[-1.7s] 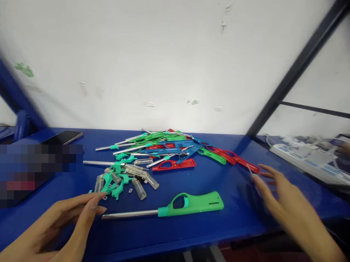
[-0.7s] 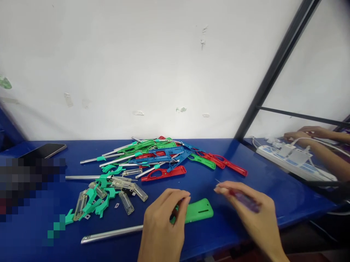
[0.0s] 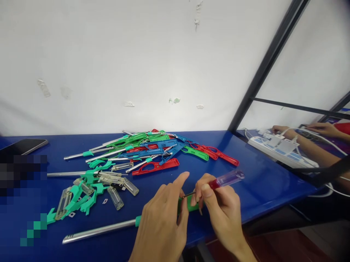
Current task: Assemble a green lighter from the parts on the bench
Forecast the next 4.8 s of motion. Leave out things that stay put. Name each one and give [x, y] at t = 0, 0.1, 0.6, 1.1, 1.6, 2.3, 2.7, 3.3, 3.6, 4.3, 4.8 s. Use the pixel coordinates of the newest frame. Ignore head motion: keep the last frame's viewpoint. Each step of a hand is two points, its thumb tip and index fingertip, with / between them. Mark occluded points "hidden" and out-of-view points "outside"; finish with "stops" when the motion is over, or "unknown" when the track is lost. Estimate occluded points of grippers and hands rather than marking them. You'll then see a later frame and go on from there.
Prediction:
screwdriver with red and purple handle: [218, 183] [216, 183] [214, 181] [213, 185] [225, 174] [210, 173] [209, 171] [208, 173] [218, 177] [216, 179] [207, 179]
green lighter with long metal nozzle: [139, 221] [139, 220] [139, 220] [140, 220] [147, 217] [144, 219] [144, 220] [146, 218] [148, 220] stops
left hand: [180, 195]/[188, 174] [180, 194]/[189, 174] [179, 195]/[189, 176] [181, 195]/[190, 176] [195, 186]/[209, 170] [190, 187]/[201, 170] [196, 191]/[202, 173] [194, 191]/[206, 176] [194, 195]/[210, 184] [202, 198]/[203, 196] [197, 199]/[200, 193]
right hand: [201, 183]/[199, 206] [199, 184]/[197, 206] [197, 184]/[197, 205] [195, 187]/[198, 209] [207, 178]/[206, 188] [199, 179]/[200, 190] [196, 179]/[204, 191] [223, 183]/[231, 148] [221, 177]/[221, 163] [221, 176]/[217, 163] [210, 178]/[205, 172]

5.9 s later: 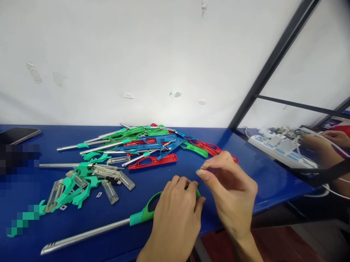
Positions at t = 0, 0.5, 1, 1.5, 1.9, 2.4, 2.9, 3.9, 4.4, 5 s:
screwdriver with red and purple handle: [207, 177] [206, 177] [214, 173] [212, 175] [210, 174] [211, 173] [211, 172] [214, 170] [212, 174] [208, 181]
right hand: [197, 169]/[204, 166] [204, 170]/[203, 166] [216, 166]/[215, 161] [214, 168]/[209, 159] [215, 169]/[211, 156] [214, 168]/[203, 160] [211, 169]/[207, 156] [208, 168]/[215, 154] [200, 172]/[210, 169] [211, 172]/[213, 174]

